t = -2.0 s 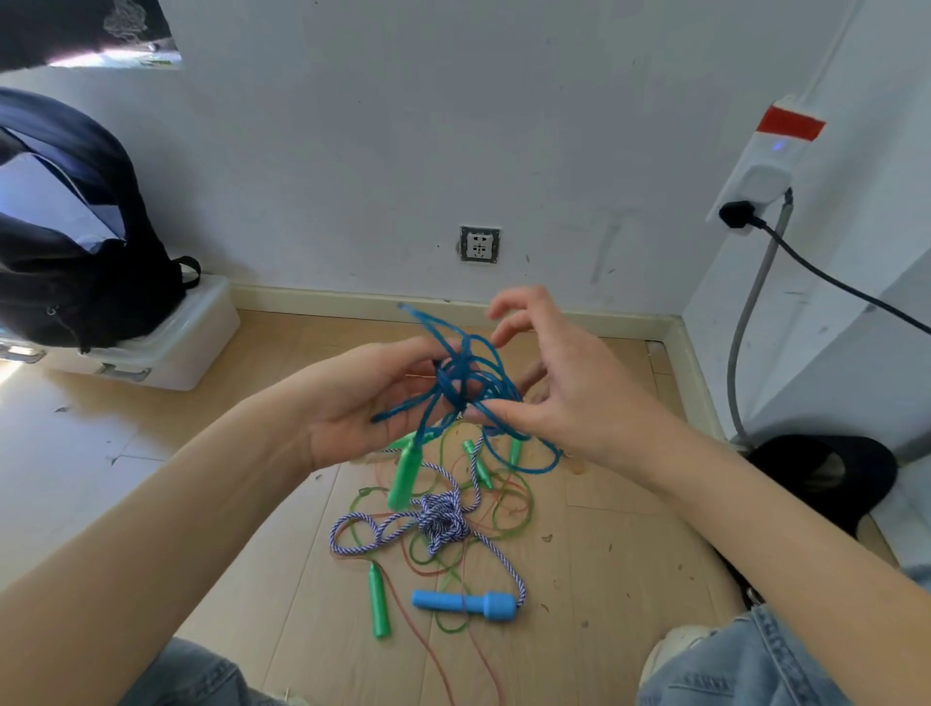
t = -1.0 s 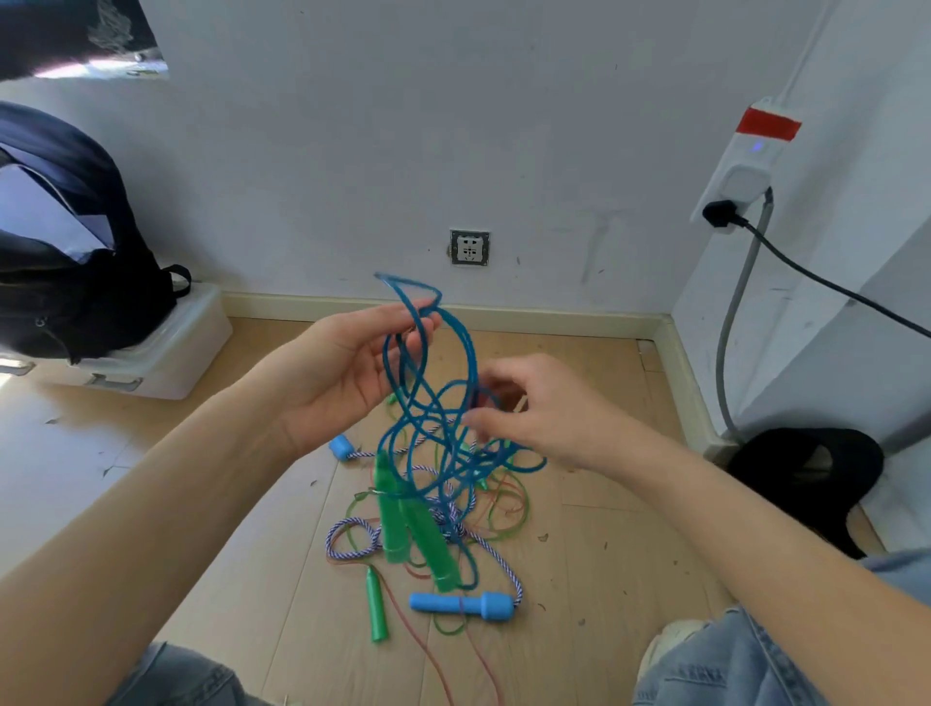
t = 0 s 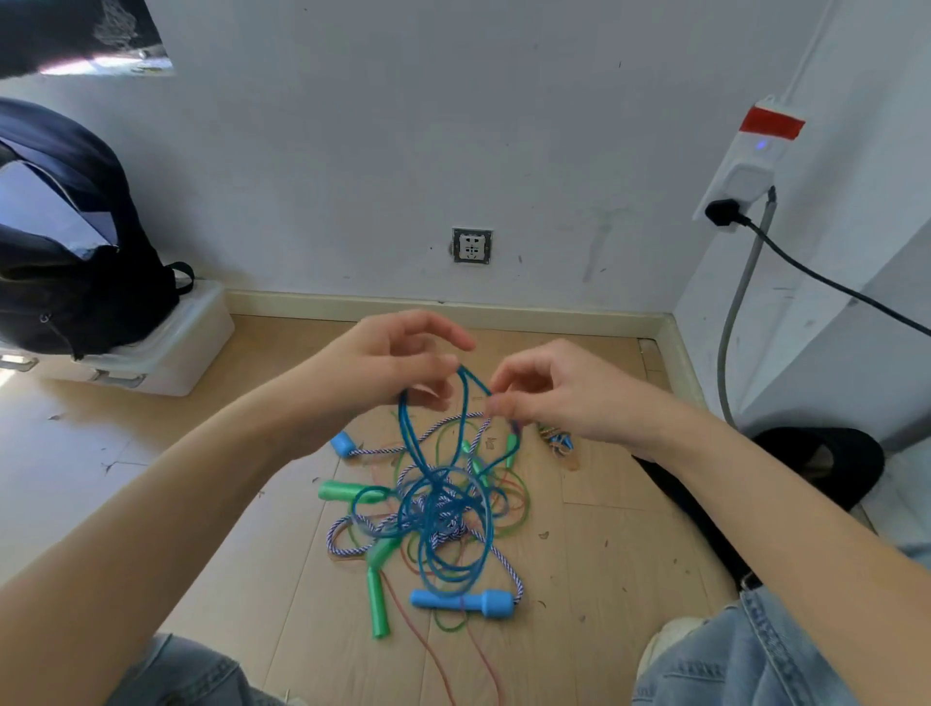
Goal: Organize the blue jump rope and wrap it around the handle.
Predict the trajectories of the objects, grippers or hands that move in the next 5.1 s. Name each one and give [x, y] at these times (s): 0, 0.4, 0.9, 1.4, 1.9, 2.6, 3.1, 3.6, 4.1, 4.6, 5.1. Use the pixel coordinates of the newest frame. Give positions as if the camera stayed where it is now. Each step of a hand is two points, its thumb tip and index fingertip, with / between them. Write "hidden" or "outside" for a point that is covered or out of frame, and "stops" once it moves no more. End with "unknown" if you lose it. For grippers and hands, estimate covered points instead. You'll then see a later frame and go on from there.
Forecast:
blue jump rope with green handles: [439, 495] [448, 455] [414, 436] [419, 435] [453, 458] [442, 430] [406, 443] [430, 442] [471, 378] [488, 440] [452, 541]
left hand: [461, 363]/[478, 349] [457, 320]/[479, 292] [404, 384]/[366, 442] [398, 345]/[379, 385] [439, 412]/[436, 426] [404, 326]/[386, 355] [409, 421]/[396, 441] [479, 366]/[469, 412] [423, 364]/[414, 398] [498, 387]/[530, 394] [497, 402]/[475, 446]
right hand: [479, 409]/[482, 410] [457, 426]/[462, 427] [574, 293]/[571, 312] [536, 410]/[528, 353] [496, 345]/[511, 376] [530, 360]/[589, 382] [540, 289]/[534, 311] [459, 440]/[452, 399] [530, 374]/[543, 399] [511, 297]/[505, 332] [474, 450]/[458, 432]

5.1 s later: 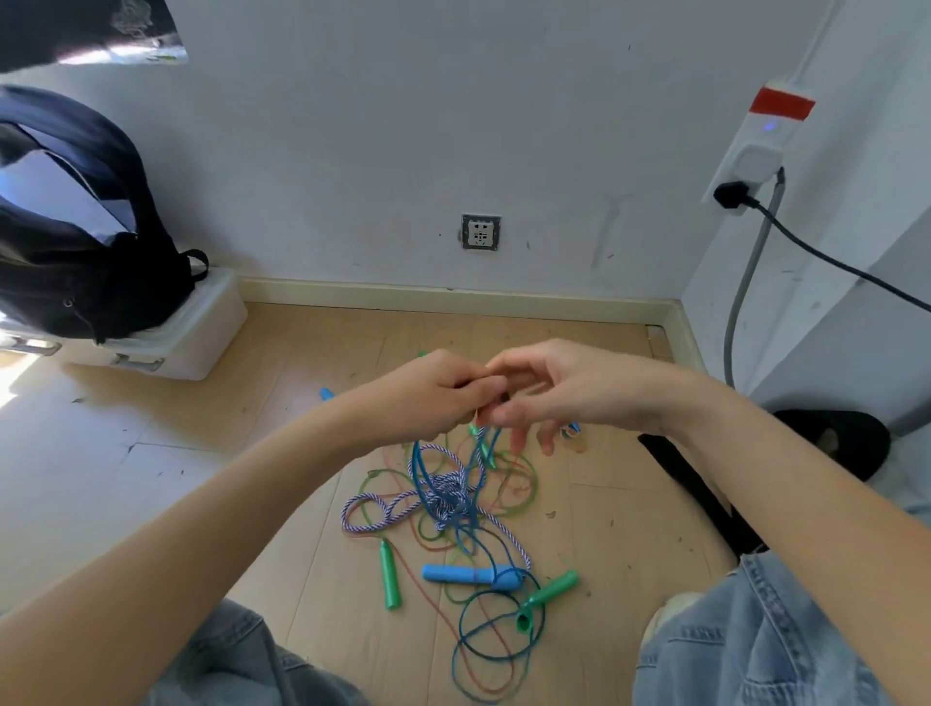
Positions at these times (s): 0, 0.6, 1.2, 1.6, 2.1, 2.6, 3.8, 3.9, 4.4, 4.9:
blue jump rope with green handles: [465, 502] [448, 491] [477, 386] [486, 471] [463, 462] [392, 493] [449, 460] [456, 454] [469, 375] [470, 352]
left hand: [508, 374]/[487, 415] [493, 381]/[471, 418] [471, 402]/[446, 443] [494, 396]/[467, 430] [451, 421]/[419, 458] [494, 401]/[453, 426] [499, 422]/[494, 450] [495, 431]/[487, 448] [458, 364]/[477, 375] [447, 321]/[470, 325]
right hand: [486, 418]/[471, 402] [515, 354]/[510, 358] [562, 304]/[558, 297] [530, 468]/[475, 440] [552, 317]/[547, 331] [487, 422]/[490, 368] [489, 448]/[479, 433] [499, 421]/[505, 419] [537, 355]/[540, 358] [523, 345]/[527, 363]

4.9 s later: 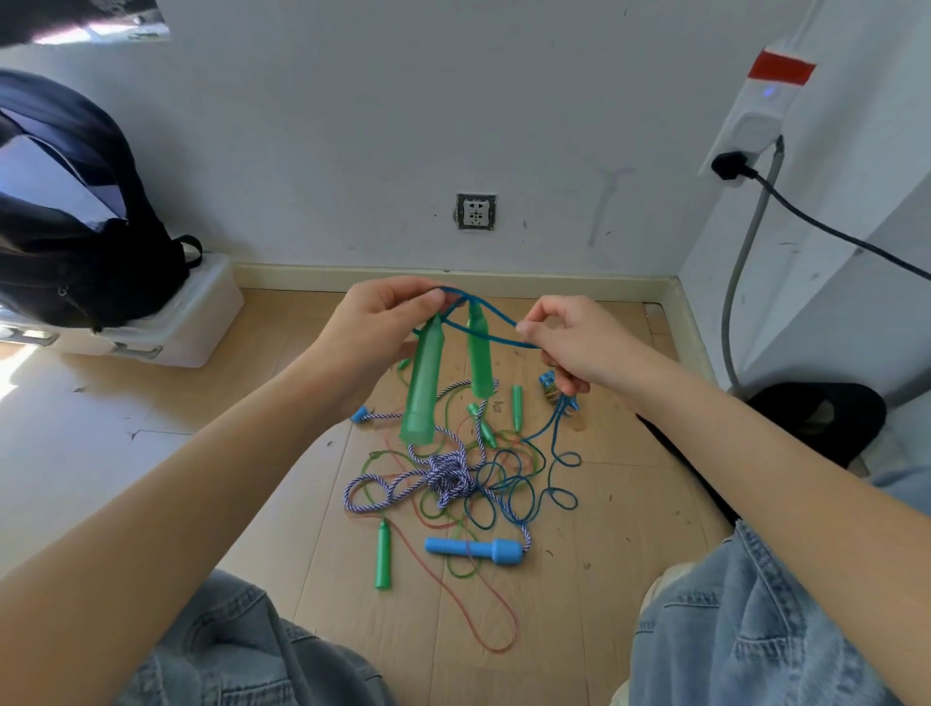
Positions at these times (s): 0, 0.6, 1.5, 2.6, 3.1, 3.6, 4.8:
blue jump rope with green handles: [465, 328] [453, 319] [466, 366] [480, 378] [483, 494] [497, 392] [485, 297]
left hand: [441, 296]/[464, 299] [393, 274]/[409, 276] [466, 374]/[463, 399] [456, 403]/[464, 396] [470, 510]/[466, 516] [469, 431]/[491, 432] [487, 348]/[467, 322]
right hand: [518, 320]/[522, 338] [548, 316]/[547, 338] [561, 279]/[558, 290] [510, 367]/[519, 392] [505, 485]/[517, 474] [481, 361]/[507, 357] [520, 326]/[521, 344]

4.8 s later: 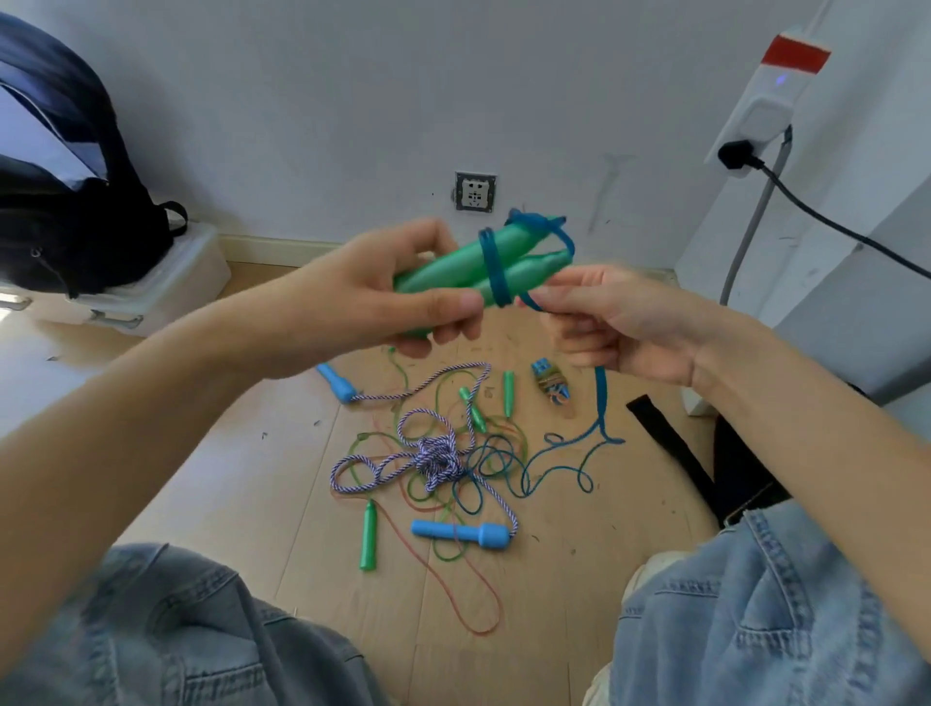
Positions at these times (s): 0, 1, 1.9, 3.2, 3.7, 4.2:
blue jump rope with green handles: [492, 266] [494, 433] [503, 405] [415, 309] [543, 340] [478, 333]
left hand: [494, 317]/[472, 291] [469, 442]/[482, 433] [476, 413]/[464, 397] [386, 325]/[366, 314] [503, 354]/[523, 352] [465, 335]/[443, 340]
right hand: [525, 301]/[525, 319] [534, 292]/[553, 332] [501, 295]/[549, 330] [479, 322]/[495, 366] [523, 334]/[529, 338] [477, 343]/[506, 373]

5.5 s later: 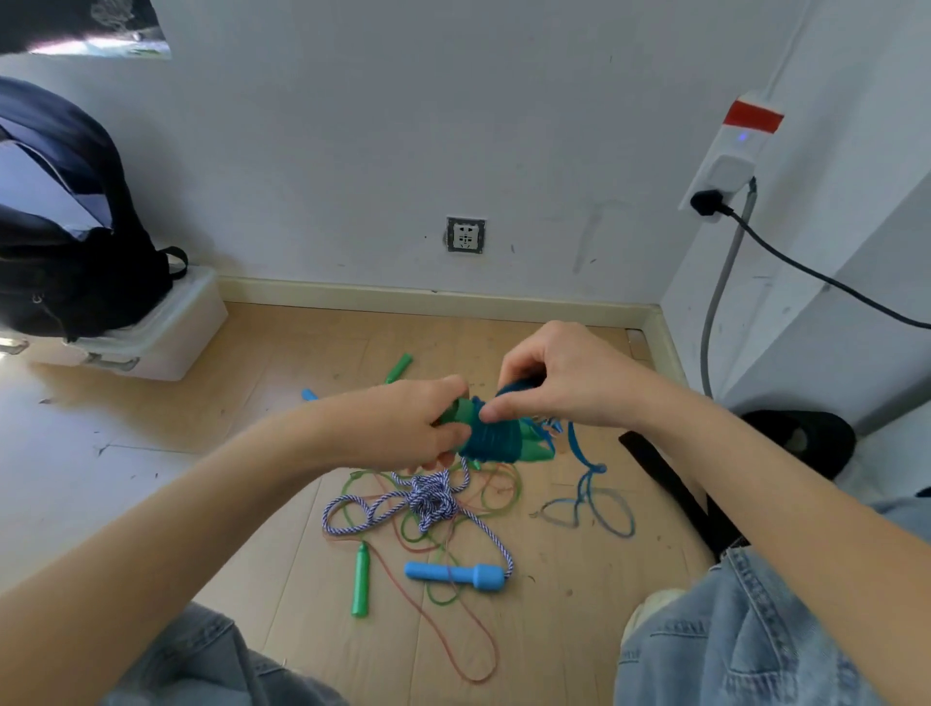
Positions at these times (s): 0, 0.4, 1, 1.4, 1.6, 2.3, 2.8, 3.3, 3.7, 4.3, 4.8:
blue jump rope with green handles: [495, 434] [486, 302] [490, 401] [479, 261] [432, 302] [424, 307] [495, 387] [457, 290] [454, 358] [436, 381] [413, 361]
left hand: [473, 425]/[464, 426] [452, 320]/[484, 315] [464, 391]/[467, 388] [438, 284]/[469, 274] [406, 314]/[412, 310] [404, 315]/[413, 312] [459, 397]/[467, 375] [476, 276]/[485, 304] [465, 334]/[471, 341] [451, 350]/[455, 369] [426, 333]/[428, 346]
right hand: [473, 413]/[507, 414] [496, 318]/[524, 372] [492, 335]/[532, 377] [493, 313]/[539, 378] [471, 355]/[525, 392] [481, 349]/[519, 386] [489, 331]/[532, 357] [494, 291]/[515, 344] [475, 337]/[515, 367] [465, 378]/[475, 364] [499, 322]/[493, 320]

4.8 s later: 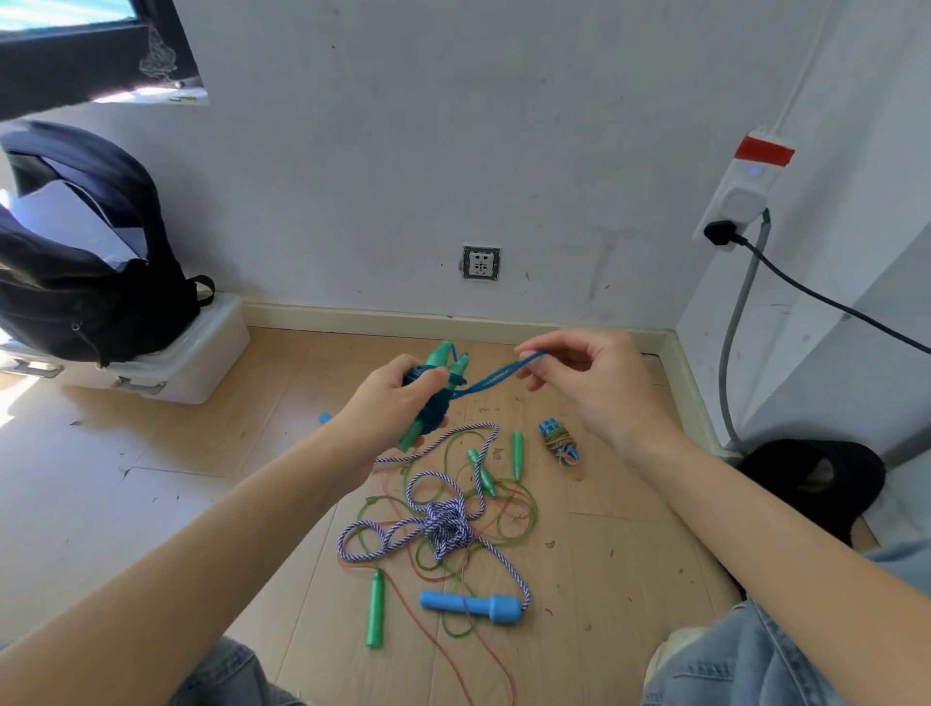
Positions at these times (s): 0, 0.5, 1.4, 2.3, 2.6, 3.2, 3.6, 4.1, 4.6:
blue jump rope with green handles: [433, 393] [466, 423] [482, 392] [487, 438] [500, 422] [504, 416] [496, 426] [448, 436] [458, 464]
left hand: [446, 365]/[447, 377] [477, 395]/[475, 410] [501, 389]/[478, 391] [497, 447]/[499, 422] [505, 427]/[495, 414] [514, 437]/[512, 419] [545, 420]/[507, 429] [480, 389]/[480, 416] [488, 435]/[482, 448]
right hand: [517, 355]/[512, 354] [513, 345]/[510, 364] [519, 368]/[506, 365] [508, 420]/[517, 429] [537, 368]/[542, 381] [510, 355]/[536, 367] [530, 359]/[546, 373] [468, 401]/[495, 413] [476, 412]/[495, 431]

